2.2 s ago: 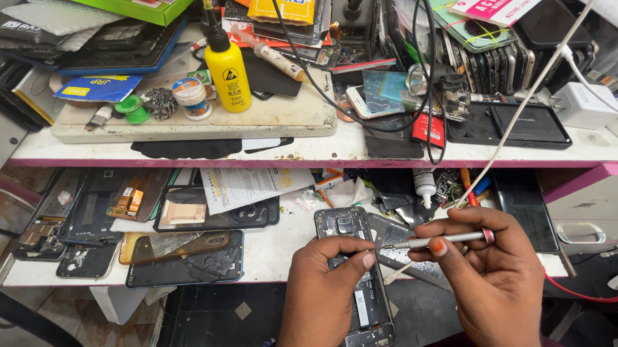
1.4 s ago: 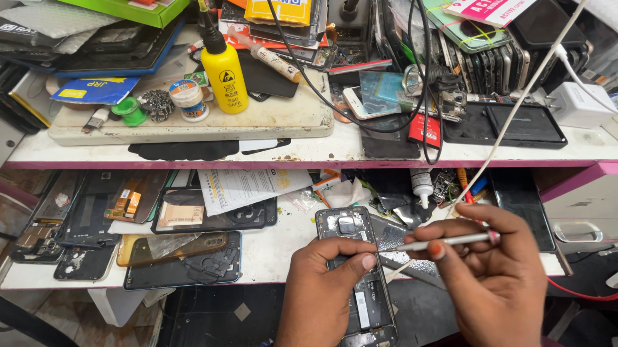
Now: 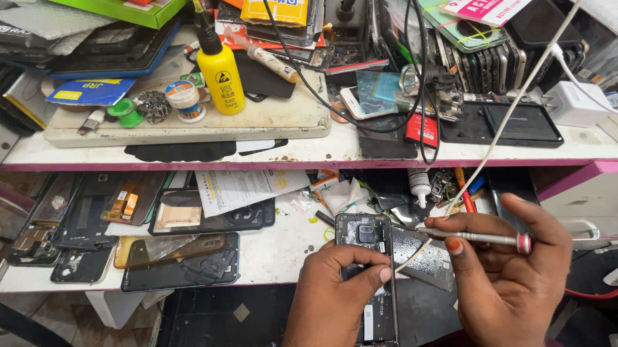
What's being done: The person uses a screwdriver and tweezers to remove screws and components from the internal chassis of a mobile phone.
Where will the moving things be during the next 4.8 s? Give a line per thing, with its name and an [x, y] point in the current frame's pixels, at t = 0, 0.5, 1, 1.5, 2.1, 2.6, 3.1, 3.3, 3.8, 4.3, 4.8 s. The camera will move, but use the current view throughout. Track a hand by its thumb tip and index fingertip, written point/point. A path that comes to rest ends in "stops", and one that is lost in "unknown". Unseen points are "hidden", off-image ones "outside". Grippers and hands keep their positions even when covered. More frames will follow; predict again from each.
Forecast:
black phone with exposed chassis: [368, 285] [370, 286] [376, 291] [376, 296] [378, 295] [375, 294] [364, 278] stops
silver precision screwdriver with pink cap: [465, 236] [454, 232] [458, 230] [453, 230] [456, 230] [458, 226] [450, 239] [448, 238] [441, 241] stops
left hand: [388, 273]/[387, 263] [391, 277]/[390, 268] [401, 284]/[399, 273] [397, 287]/[398, 271] [400, 288]/[398, 274] [396, 280]/[394, 271] [381, 260]/[379, 250] [381, 260]/[380, 252] [372, 255]/[375, 247] [373, 256]/[373, 246] [385, 266]/[380, 243]
right hand: [456, 238]/[511, 199] [446, 238]/[483, 202] [449, 233]/[471, 214] [449, 228]/[466, 210] [442, 228]/[468, 200] [442, 233]/[497, 183] [435, 244]/[491, 192] [432, 243]/[483, 194] [425, 243]/[472, 208] [431, 241]/[472, 206] [425, 245]/[474, 201]

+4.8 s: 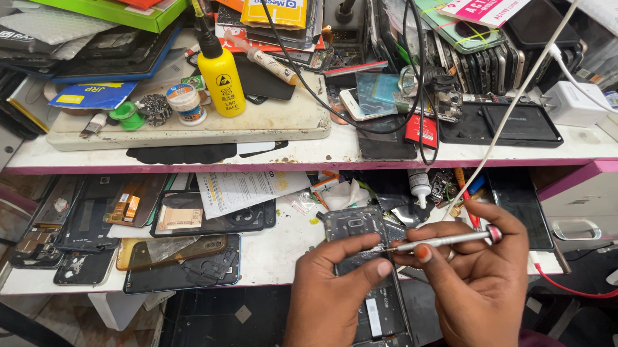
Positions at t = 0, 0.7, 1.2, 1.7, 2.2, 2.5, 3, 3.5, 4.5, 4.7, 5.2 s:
black phone with exposed chassis: [367, 278] [371, 291] [372, 293] [375, 300] [375, 302] [377, 298] [374, 296] [349, 283] stops
silver precision screwdriver with pink cap: [439, 242] [441, 237] [436, 233] [441, 235] [437, 235] [440, 230] [438, 228] [449, 225] [447, 229] [450, 229] [457, 225]
left hand: [387, 267]/[382, 244] [386, 279]/[390, 253] [385, 286]/[390, 269] [388, 289]/[390, 277] [388, 292]/[390, 279] [388, 289]/[389, 274] [387, 286]/[387, 272] [361, 254]/[359, 250] stops
right hand: [427, 245]/[475, 202] [424, 245]/[469, 208] [432, 239]/[448, 219] [433, 240]/[446, 220] [427, 236]/[446, 220] [423, 233]/[447, 218] [429, 233]/[447, 210] [446, 222]/[461, 204] [442, 225]/[456, 205] [447, 224]/[462, 207] [456, 222]/[471, 203]

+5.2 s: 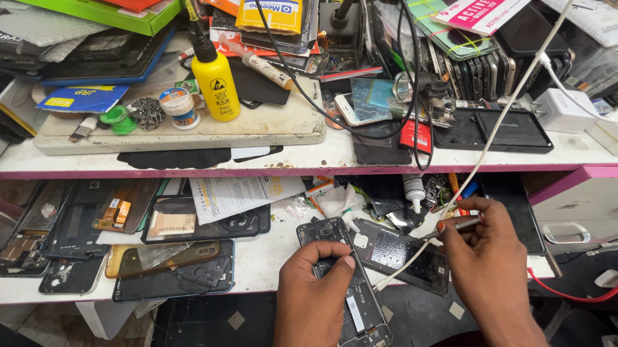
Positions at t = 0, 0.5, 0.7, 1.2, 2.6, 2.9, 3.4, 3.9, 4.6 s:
black phone with exposed chassis: [343, 283] [343, 284] [343, 284] [345, 287] [346, 288] [345, 288] [350, 288] [363, 293] [367, 294]
silver precision screwdriver with pink cap: [448, 228] [448, 228] [448, 229] [450, 227] [443, 230] [444, 229] [449, 230] [440, 250] [442, 255]
left hand: [351, 260]/[351, 254] [352, 259]/[352, 254] [352, 260]/[354, 254] [354, 262]/[354, 248] [357, 265]/[358, 253] [357, 263]/[357, 253] [362, 265]/[360, 254] [380, 275]/[379, 260] [381, 274]/[382, 266]
right hand: [447, 225]/[462, 207] [450, 223]/[464, 206] [449, 225]/[463, 208] [447, 223]/[468, 206] [440, 225]/[457, 208] [441, 225]/[460, 207] [444, 224]/[464, 202] [435, 247]/[459, 219] [437, 253]/[462, 226]

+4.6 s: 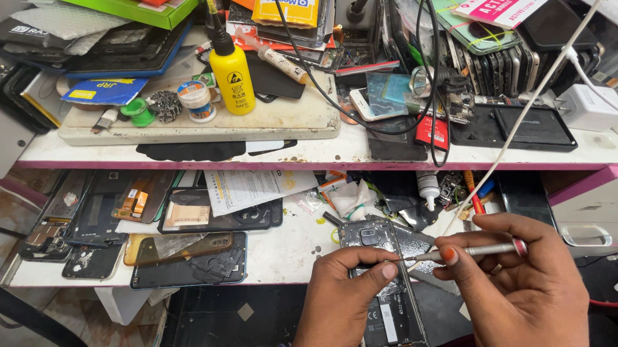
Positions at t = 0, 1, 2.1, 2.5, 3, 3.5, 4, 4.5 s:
black phone with exposed chassis: [380, 289] [390, 299] [394, 307] [398, 302] [400, 299] [376, 279] stops
silver precision screwdriver with pink cap: [461, 253] [452, 245] [441, 245] [451, 247] [455, 245] [469, 244] stops
left hand: [395, 270]/[397, 262] [412, 294]/[411, 285] [418, 314]/[418, 302] [417, 316]/[419, 306] [418, 316]/[417, 305] [394, 268]/[393, 254] stops
right hand: [455, 251]/[483, 224] [445, 248]/[483, 211] [435, 259]/[456, 202] [438, 253]/[455, 200] [434, 250]/[457, 201] [457, 241]/[514, 198] [452, 242]/[506, 203] [450, 243]/[500, 202]

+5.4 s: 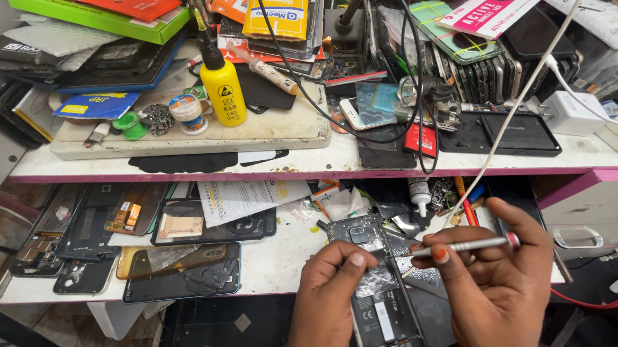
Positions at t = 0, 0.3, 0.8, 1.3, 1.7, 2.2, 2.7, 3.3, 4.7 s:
black phone with exposed chassis: [373, 287] [389, 285] [389, 290] [390, 292] [382, 294] [387, 301] [383, 301] [382, 296] [366, 281]
silver precision screwdriver with pink cap: [454, 248] [455, 245] [470, 236] [468, 236] [439, 251] [449, 245] [443, 242] [441, 244] [447, 256]
left hand: [363, 254]/[374, 263] [390, 282]/[397, 290] [393, 287]/[401, 298] [394, 290]/[402, 299] [395, 291]/[397, 296] [404, 298]/[406, 303] [403, 299]/[403, 293] [400, 305]/[400, 293] [392, 287]/[383, 268]
right hand: [443, 245]/[495, 206] [447, 242]/[501, 201] [469, 233]/[512, 199] [464, 234]/[506, 199] [423, 257]/[449, 220] [435, 249]/[457, 225] [439, 246]/[454, 223] [428, 252]/[446, 223] [434, 256]/[484, 212]

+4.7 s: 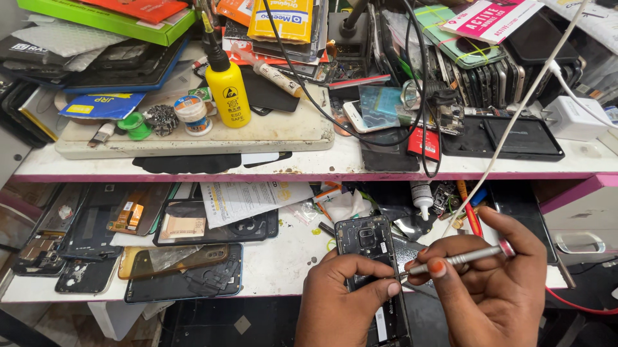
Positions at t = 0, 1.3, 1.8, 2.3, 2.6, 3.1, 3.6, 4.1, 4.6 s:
black phone with exposed chassis: [372, 284] [397, 304] [400, 312] [401, 318] [401, 319] [402, 320] [396, 311] [302, 240] [290, 231]
silver precision screwdriver with pink cap: [454, 260] [438, 256] [439, 255] [439, 257] [434, 254] [432, 249] [433, 250] [436, 239] [405, 248]
left hand: [398, 291]/[389, 271] [408, 320]/[371, 231] [396, 306]/[376, 242] [397, 308]/[374, 244] [397, 311]/[376, 247] [396, 312]/[377, 249] [391, 302]/[361, 239] [286, 244]/[271, 205] [290, 243]/[266, 199]
right hand: [441, 260]/[492, 217] [421, 262]/[466, 219] [422, 256]/[439, 237] [423, 265]/[439, 249] [421, 260]/[431, 234] [416, 261]/[427, 232] [425, 253]/[440, 225] [436, 238]/[442, 221] [408, 247]/[410, 233]

